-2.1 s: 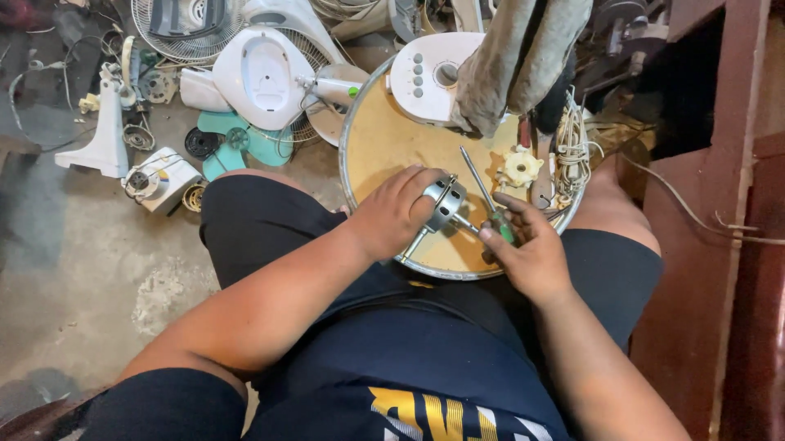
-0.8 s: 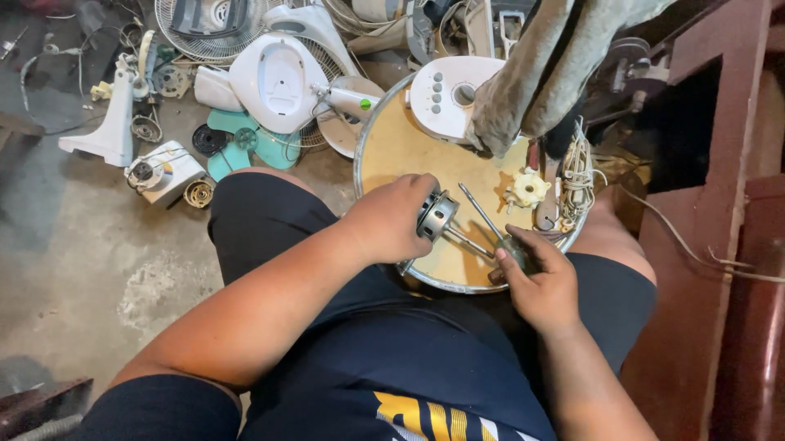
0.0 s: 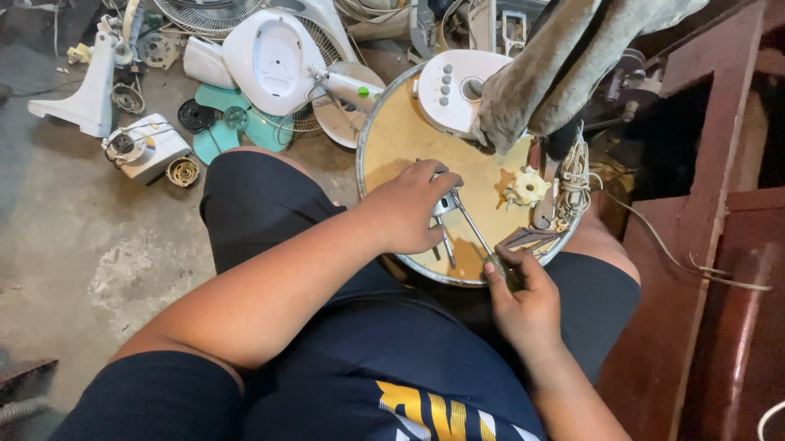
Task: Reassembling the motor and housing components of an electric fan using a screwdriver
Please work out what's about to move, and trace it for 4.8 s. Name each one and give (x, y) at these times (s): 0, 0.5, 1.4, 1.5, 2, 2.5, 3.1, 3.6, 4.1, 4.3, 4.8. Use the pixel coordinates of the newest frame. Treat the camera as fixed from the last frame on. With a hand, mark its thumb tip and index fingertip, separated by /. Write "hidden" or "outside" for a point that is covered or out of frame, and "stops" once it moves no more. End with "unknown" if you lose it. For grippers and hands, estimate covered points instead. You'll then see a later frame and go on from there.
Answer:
green-handled screwdriver: (486, 249) (484, 236) (487, 233) (487, 234) (489, 235) (486, 235) (485, 234) (489, 237) (494, 234) (495, 235) (522, 240)
left hand: (440, 229)/(454, 181) (442, 206)/(441, 163) (443, 211)/(440, 168) (443, 211)/(440, 169) (442, 212)/(441, 170) (443, 211)/(440, 175) (443, 210)/(438, 177) (443, 210)/(442, 178) (446, 210)/(447, 179) (447, 212)/(447, 181) (448, 225)/(462, 196)
right hand: (488, 265)/(498, 252) (490, 253)/(497, 241) (493, 251)/(496, 235) (494, 250)/(496, 236) (494, 250)/(498, 238) (490, 253)/(495, 234) (492, 251)/(492, 243) (493, 257)/(505, 247) (507, 243)/(506, 241) (507, 242)/(507, 241) (536, 247)/(528, 246)

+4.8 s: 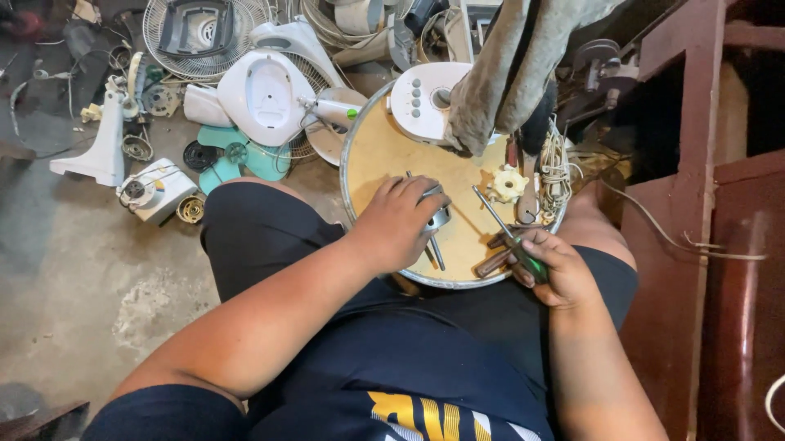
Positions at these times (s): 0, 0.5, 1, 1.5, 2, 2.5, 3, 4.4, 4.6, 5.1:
silver fan motor: (432, 211) (428, 194) (406, 201) (415, 200) (412, 197) (418, 194) (420, 191) (391, 201) (389, 202) (382, 198)
green-handled screwdriver: (510, 235) (512, 230) (497, 239) (463, 250) (454, 245) (457, 245) (458, 243) (449, 201) stops
dark brown folded sandpaper: (502, 238) (502, 238) (502, 238) (502, 238) (502, 238) (502, 238) (502, 238) (502, 238) (487, 228) (475, 230)
left hand: (431, 228)/(440, 199) (427, 217)/(415, 178) (400, 229)/(397, 192) (413, 228)/(405, 194) (412, 229)/(403, 196) (412, 227)/(403, 194) (417, 223)/(404, 194) (403, 214)/(375, 178) (399, 213)/(378, 180) (375, 192)/(360, 174)
right hand: (524, 241)/(517, 241) (527, 251)/(524, 239) (511, 257)/(511, 241) (473, 269)/(479, 251) (465, 265)/(472, 258) (467, 262)/(471, 259) (470, 257)/(478, 245) (549, 224)/(547, 209) (516, 237)/(513, 223) (503, 239)/(508, 233)

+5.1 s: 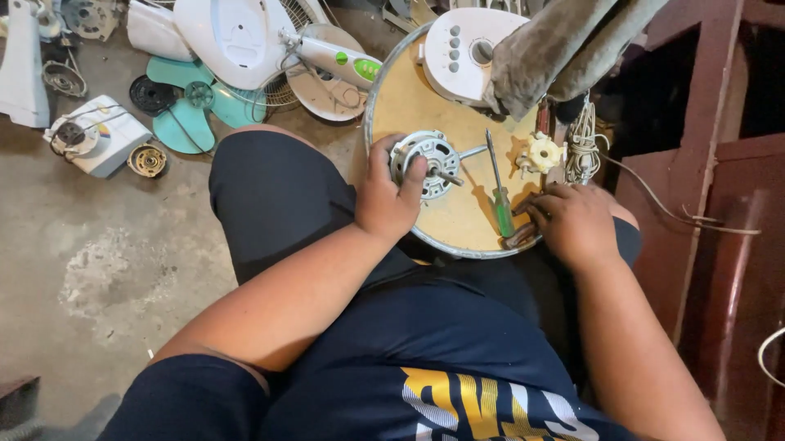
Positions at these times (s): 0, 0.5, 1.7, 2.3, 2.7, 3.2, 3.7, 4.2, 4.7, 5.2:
silver fan motor: (424, 165) (439, 167) (453, 188) (452, 182) (434, 164) (451, 182) (462, 195) (476, 202) stops
dark brown folded sandpaper: (526, 205) (539, 174) (501, 186) (510, 183) (498, 178) (496, 173) (512, 176) (513, 197) (521, 199) (507, 195)
left hand: (420, 159)/(397, 136) (449, 187)/(426, 137) (469, 208)/(455, 162) (465, 202)/(446, 156) (450, 178)/(419, 138) (463, 202)/(437, 151) (470, 221)/(450, 173) (471, 224)/(485, 209) (474, 220)/(481, 205) (478, 221)/(486, 222)
right hand: (528, 210)/(532, 204) (545, 177)/(550, 164) (506, 191)/(501, 184) (515, 180)/(515, 176) (502, 181)/(502, 177) (501, 184)/(500, 171) (521, 186)/(516, 173) (514, 204)/(512, 196) (517, 206)/(522, 198) (517, 203)/(509, 192)

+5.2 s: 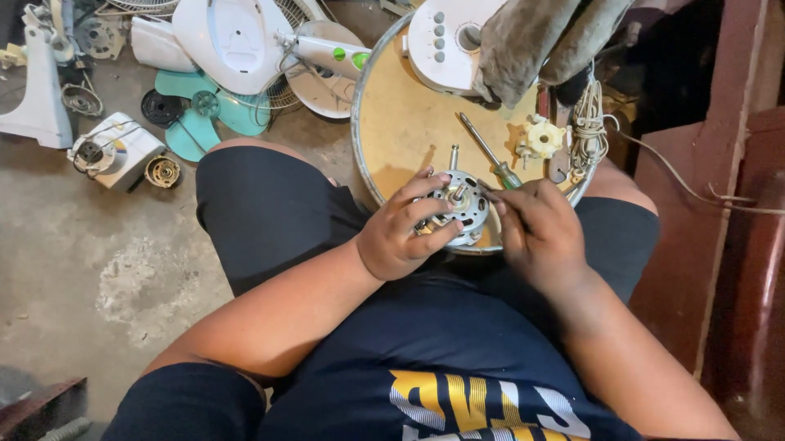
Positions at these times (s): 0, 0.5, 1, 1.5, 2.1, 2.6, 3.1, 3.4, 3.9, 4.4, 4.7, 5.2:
silver fan motor: (455, 208) (448, 199) (445, 190) (442, 190) (446, 192) (453, 207) (451, 210) (455, 213) (457, 215) (457, 225) (456, 227) (466, 216)
dark brown folded sandpaper: (489, 195) (488, 190) (501, 189) (501, 189) (477, 189) (477, 208) (473, 215) (467, 230) (477, 224) (479, 223) (476, 225) (506, 210)
left hand: (461, 223)/(466, 226) (451, 212)/(448, 210) (447, 205)/(442, 197) (443, 204)/(440, 197) (454, 208)/(453, 216) (472, 241)/(458, 230) (467, 233)/(450, 234) (472, 231)/(452, 234) (467, 235)/(460, 182) (470, 235)/(467, 201) (471, 237)/(471, 204) (479, 229)/(477, 201)

